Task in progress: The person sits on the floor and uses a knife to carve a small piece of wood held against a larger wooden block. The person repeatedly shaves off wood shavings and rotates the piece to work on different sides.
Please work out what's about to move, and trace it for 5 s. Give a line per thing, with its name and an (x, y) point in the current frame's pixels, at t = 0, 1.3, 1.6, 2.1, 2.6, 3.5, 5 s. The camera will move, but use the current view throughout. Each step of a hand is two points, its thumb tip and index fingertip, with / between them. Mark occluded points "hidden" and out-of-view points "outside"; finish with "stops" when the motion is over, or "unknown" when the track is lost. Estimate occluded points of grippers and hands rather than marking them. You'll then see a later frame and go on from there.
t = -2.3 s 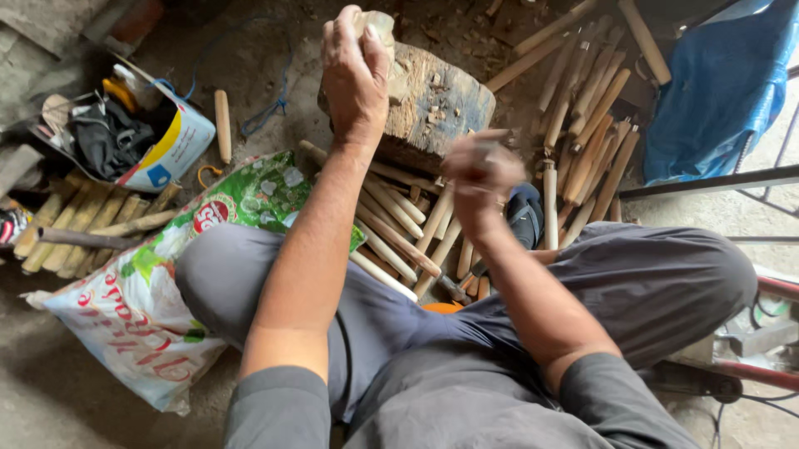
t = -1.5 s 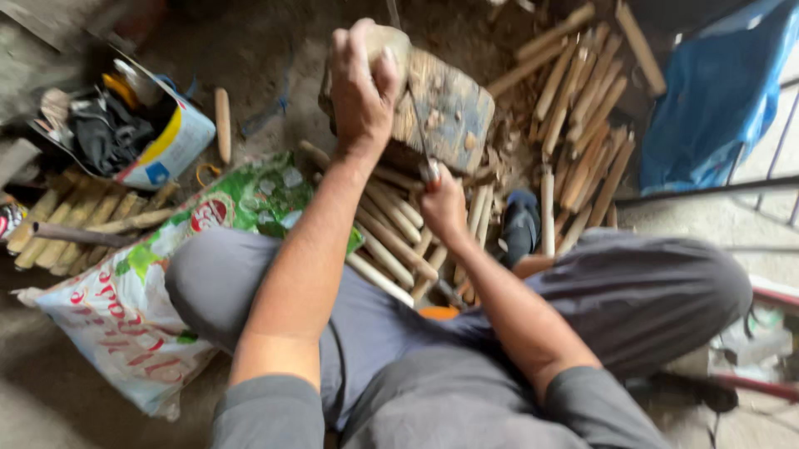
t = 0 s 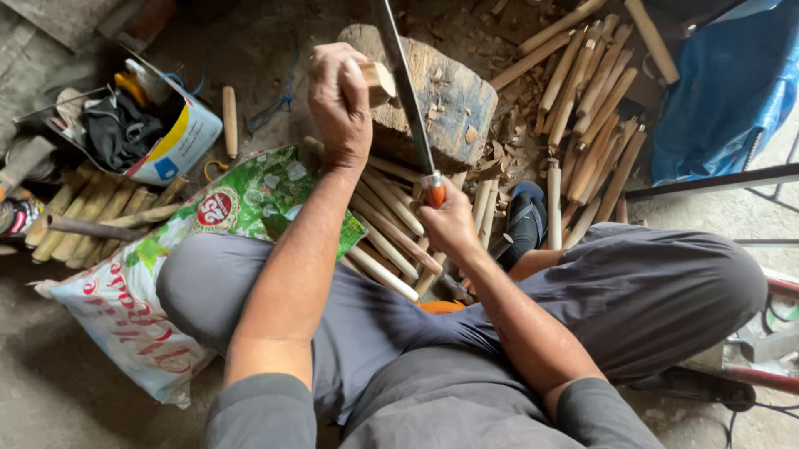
long knife with orange handle: (411, 110) (426, 127) (413, 106) (610, 94) (426, 116) (414, 127) (443, 105)
short rough-cut piece of wood: (376, 82) (411, 87) (382, 67) (388, 66) (390, 73) (378, 77) (396, 117)
left hand: (345, 56)/(357, 60) (377, 43)/(386, 48) (342, 46)/(353, 52) (343, 41)/(348, 50) (366, 49)/(356, 52) (362, 40)/(351, 55) (387, 109)/(392, 98)
right hand: (415, 203)/(420, 189) (446, 182)/(442, 165) (431, 170)/(440, 165) (493, 144)/(508, 147) (420, 191)/(431, 183) (421, 194)/(422, 185) (444, 208)/(454, 199)

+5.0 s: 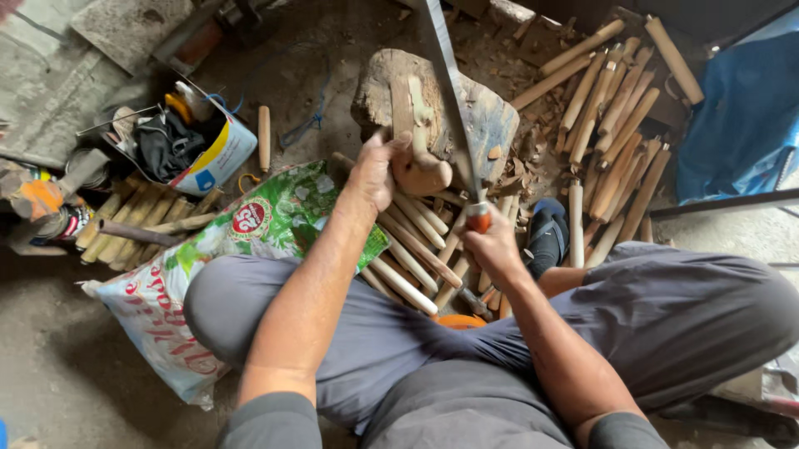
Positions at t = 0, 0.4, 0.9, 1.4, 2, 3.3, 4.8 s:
long knife with orange handle: (459, 125) (472, 119) (443, 123) (751, 168) (473, 106) (479, 112) (423, 123)
short rough-cut piece of wood: (415, 137) (401, 95) (408, 104) (408, 104) (400, 107) (398, 102) (386, 106)
left hand: (406, 130)/(411, 119) (414, 113)/(395, 82) (417, 121)/(402, 84) (414, 121)/(396, 83) (410, 112)/(382, 79) (413, 114)/(386, 90) (408, 119)/(380, 91)
right hand: (460, 224)/(470, 216) (459, 213)/(473, 207) (446, 202)/(460, 200) (567, 154)/(559, 162) (462, 186)/(477, 185) (466, 195)/(480, 189) (447, 196)/(449, 185)

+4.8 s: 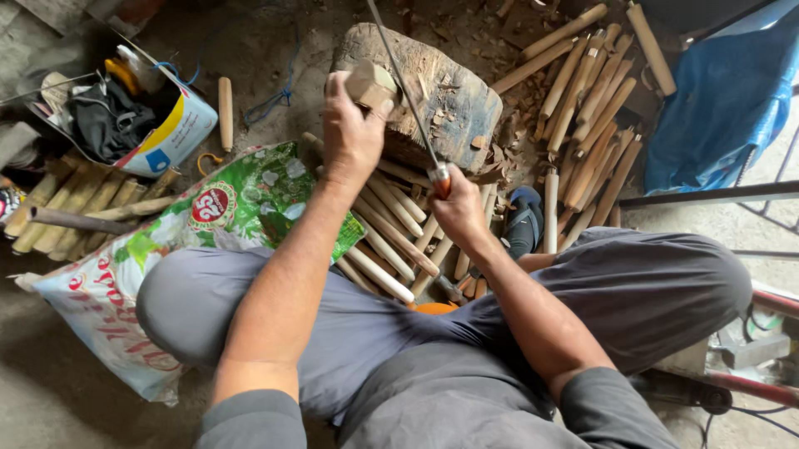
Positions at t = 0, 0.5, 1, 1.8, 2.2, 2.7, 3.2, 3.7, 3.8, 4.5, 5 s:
long knife with orange handle: (412, 107) (496, 106) (441, 96) (444, 111) (434, 109) (444, 115) (484, 97) (449, 106) (450, 99) (417, 111) (438, 145)
short rough-cut piece of wood: (372, 87) (394, 100) (394, 89) (398, 94) (393, 98) (390, 83) (399, 68) (405, 98) (405, 91) (375, 80) (386, 84)
left hand: (396, 102)/(366, 70) (390, 115)/(382, 80) (399, 104)/(375, 71) (397, 112)/(381, 71) (398, 111)/(381, 70) (402, 113)/(383, 71) (408, 101)/(389, 69) (412, 122)/(395, 90) (413, 120)/(395, 84) (389, 98)/(363, 60) (392, 104)/(367, 71)
right hand: (436, 185)/(438, 174) (450, 181)/(460, 176) (444, 185)/(455, 178) (449, 182)/(454, 180) (443, 191)/(450, 183) (437, 202)/(449, 194) (456, 183)/(469, 174) (442, 191)/(456, 185) (441, 192)/(454, 185) (427, 193)/(441, 190) (435, 178)/(444, 173)

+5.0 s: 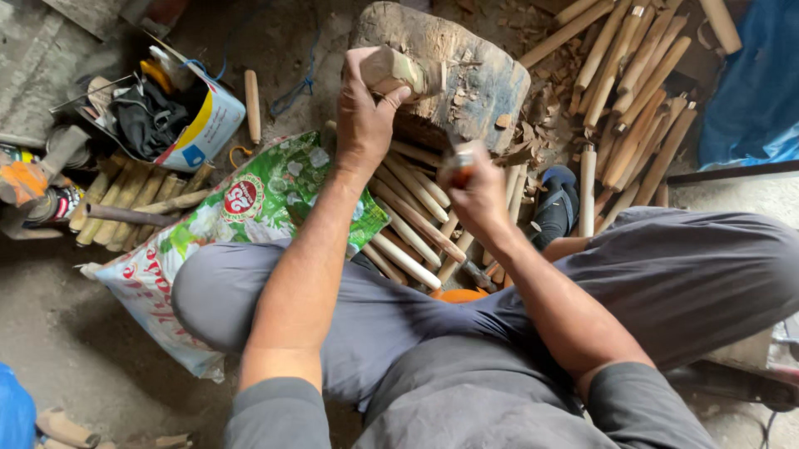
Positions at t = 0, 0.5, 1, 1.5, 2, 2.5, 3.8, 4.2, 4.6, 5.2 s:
long knife with orange handle: (452, 135) (461, 137) (483, 110) (531, 87) (470, 93) (435, 108) (439, 105) (420, 100) (473, 100) (510, 95)
short rough-cut piece of wood: (397, 72) (396, 75) (398, 78) (393, 72) (396, 76) (382, 85) (385, 84) (379, 82) (392, 82) (408, 90)
left hand: (404, 93)/(376, 60) (407, 94)/(377, 64) (399, 96)/(377, 64) (408, 94)/(376, 64) (403, 94)/(373, 63) (400, 98)/(373, 63) (402, 86)/(368, 58) (394, 85)/(370, 58) (402, 90)/(371, 65) (407, 112)/(396, 73)
right hand: (450, 170)/(459, 165) (450, 172)/(460, 170) (457, 162)/(464, 157) (466, 157)/(483, 159) (460, 165)/(472, 160) (445, 190)/(450, 173) (455, 183)/(462, 172) (440, 179)/(443, 172) (454, 160)/(466, 164) (466, 172)/(479, 176)

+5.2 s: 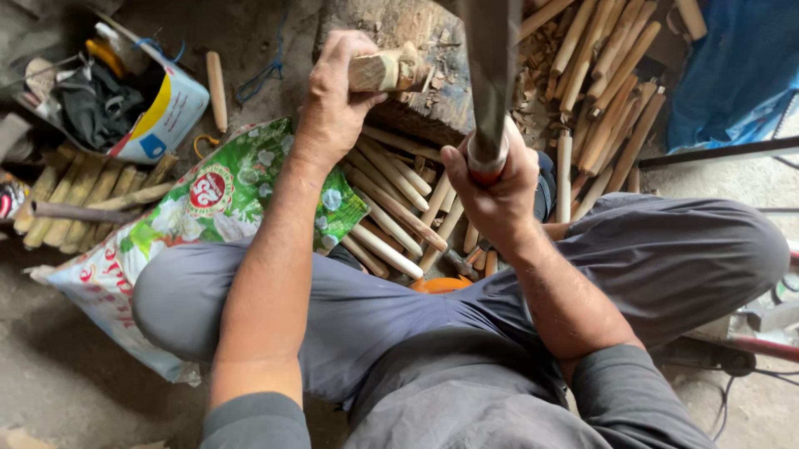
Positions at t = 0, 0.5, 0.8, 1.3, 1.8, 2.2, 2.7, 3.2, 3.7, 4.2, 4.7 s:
long knife with orange handle: (492, 77) (482, 72) (410, 85) (410, 84) (450, 85) (419, 84) (413, 75) (452, 75) (418, 73) stops
short rough-cut piece of wood: (385, 71) (376, 70) (372, 80) (372, 74) (378, 68) (370, 73) (382, 95) (349, 42) (357, 38) (360, 36) (361, 32)
left hand: (384, 94)/(372, 52) (381, 88)/(369, 42) (367, 89)/(367, 52) (377, 88)/(370, 47) (387, 88)/(369, 49) (379, 95)/(365, 53) (367, 63)/(374, 47) (369, 67)/(318, 2) (370, 77)/(326, 6) (377, 80)/(336, 9) (377, 79)/(339, 12)
right hand: (448, 158)/(462, 162) (454, 160)/(469, 157) (431, 177)/(436, 168) (434, 165)/(437, 155) (438, 153)/(450, 157) (426, 185)/(436, 172) (439, 181)/(448, 168) (446, 167)/(462, 167) (427, 167)/(437, 156) (430, 168)/(437, 156) (425, 173)/(429, 155)

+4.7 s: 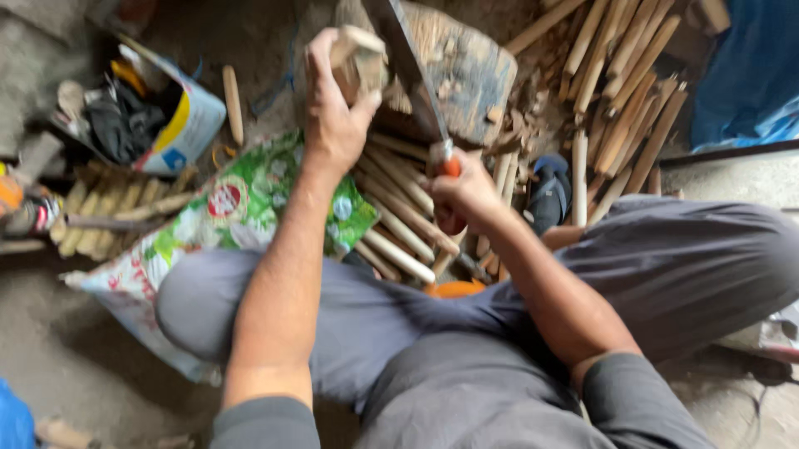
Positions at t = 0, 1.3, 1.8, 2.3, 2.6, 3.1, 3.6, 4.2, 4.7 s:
long knife with orange handle: (418, 90) (478, 94) (470, 96) (464, 95) (423, 97) (418, 107) (407, 108) (406, 102) (411, 101)
short rough-cut piece of wood: (360, 61) (353, 75) (360, 78) (359, 78) (354, 71) (347, 72) (370, 93) (359, 89) (365, 87)
left hand: (378, 103)/(337, 44) (371, 100)/(310, 56) (381, 105)/(320, 63) (382, 103)/(319, 64) (380, 102)/(315, 63) (369, 108)/(311, 55) (381, 124)/(361, 62) (369, 114)/(355, 52) (370, 113)/(358, 51)
right hand: (430, 190)/(433, 173) (444, 173)/(457, 172) (443, 174)/(456, 171) (440, 176)/(451, 175) (443, 184)/(448, 177) (430, 202)/(437, 188) (435, 184)/(443, 178) (436, 189)/(436, 175) (443, 190)/(443, 177)

